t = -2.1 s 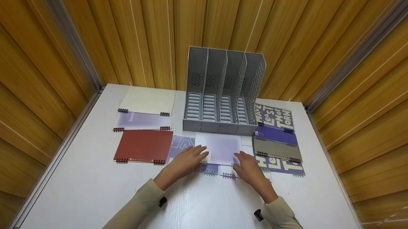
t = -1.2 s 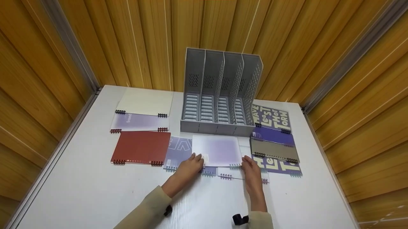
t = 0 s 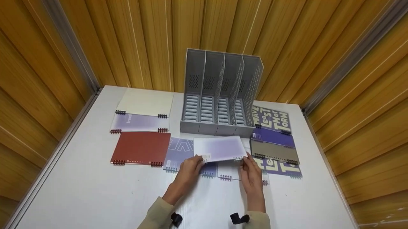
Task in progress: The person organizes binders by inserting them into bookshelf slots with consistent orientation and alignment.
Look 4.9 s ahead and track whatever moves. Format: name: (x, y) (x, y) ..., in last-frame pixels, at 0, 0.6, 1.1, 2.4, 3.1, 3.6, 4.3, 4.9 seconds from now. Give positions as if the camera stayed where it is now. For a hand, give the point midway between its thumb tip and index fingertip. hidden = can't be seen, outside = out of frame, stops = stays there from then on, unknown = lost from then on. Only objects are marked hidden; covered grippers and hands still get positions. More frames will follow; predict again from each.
lavender gradient notebook: (219, 149) (226, 149) (235, 146) (259, 118) (260, 90) (249, 89) (246, 92) (248, 94)
left hand: (207, 164) (214, 166) (197, 138) (187, 120) stops
right hand: (249, 157) (233, 158) (240, 159) (265, 140) (267, 110) (252, 104) (246, 107) (246, 123)

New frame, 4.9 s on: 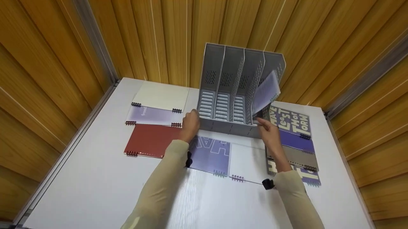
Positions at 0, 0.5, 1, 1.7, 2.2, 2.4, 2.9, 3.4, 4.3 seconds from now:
purple notebook with outlined HAVE lettering: (208, 155) (208, 155) (208, 155) (204, 152) (206, 149) (206, 146) (209, 147) (214, 145) (233, 136)
left hand: (200, 117) (201, 142) (189, 161) (190, 167) (191, 169) (193, 169) (198, 173) (206, 173) (200, 139)
right hand: (262, 123) (233, 150) (223, 170) (233, 161) (228, 160) (220, 163) (216, 157) (221, 157) (238, 150)

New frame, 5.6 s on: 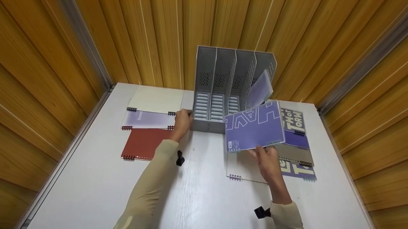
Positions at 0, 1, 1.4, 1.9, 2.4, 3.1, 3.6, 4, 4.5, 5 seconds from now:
purple notebook with outlined HAVE lettering: (254, 127) (278, 95) (270, 94) (263, 95) (259, 92) stops
right hand: (262, 143) (283, 112) (275, 111) (268, 107) (259, 106) (259, 106) (259, 106) (260, 109) (263, 117) (263, 141)

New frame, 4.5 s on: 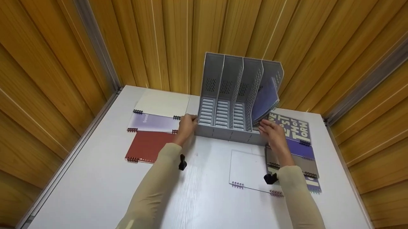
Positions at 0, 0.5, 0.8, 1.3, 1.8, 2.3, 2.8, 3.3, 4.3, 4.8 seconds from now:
white notebook with pink rings: (253, 172) (253, 172) (253, 172) (250, 173) (239, 171) (214, 163) (213, 162) (213, 162) (217, 160) (218, 160)
right hand: (268, 125) (267, 150) (259, 161) (250, 167) (250, 168) (248, 167) (245, 166) (244, 164) (231, 168) (231, 169)

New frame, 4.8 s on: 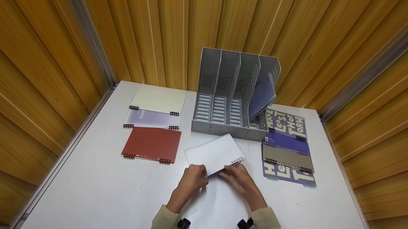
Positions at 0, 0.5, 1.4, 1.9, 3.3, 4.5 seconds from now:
white notebook with pink rings: (215, 155) (216, 155) (224, 151) (235, 147) (247, 131) (261, 104)
left hand: (208, 181) (209, 181) (200, 152) (196, 126) (197, 121) (197, 120)
right hand: (228, 165) (227, 167) (232, 166) (243, 164) (254, 148) (262, 124)

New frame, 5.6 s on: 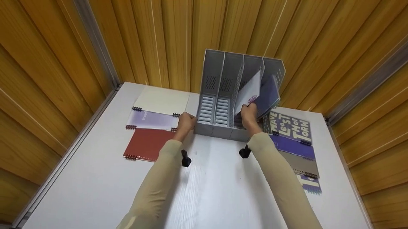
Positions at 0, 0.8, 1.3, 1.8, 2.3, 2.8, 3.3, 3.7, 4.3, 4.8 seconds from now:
red notebook: (148, 144) (148, 144) (148, 144) (148, 144) (148, 144) (148, 144) (148, 144) (154, 146) (158, 152) (159, 151)
left hand: (199, 123) (197, 124) (198, 125) (199, 122) (199, 122) (190, 131) (148, 156) (141, 160) (146, 166) (152, 166)
right hand: (248, 105) (248, 105) (247, 106) (238, 121) (220, 150) (203, 163) (195, 163) (195, 162) (197, 161) (197, 160)

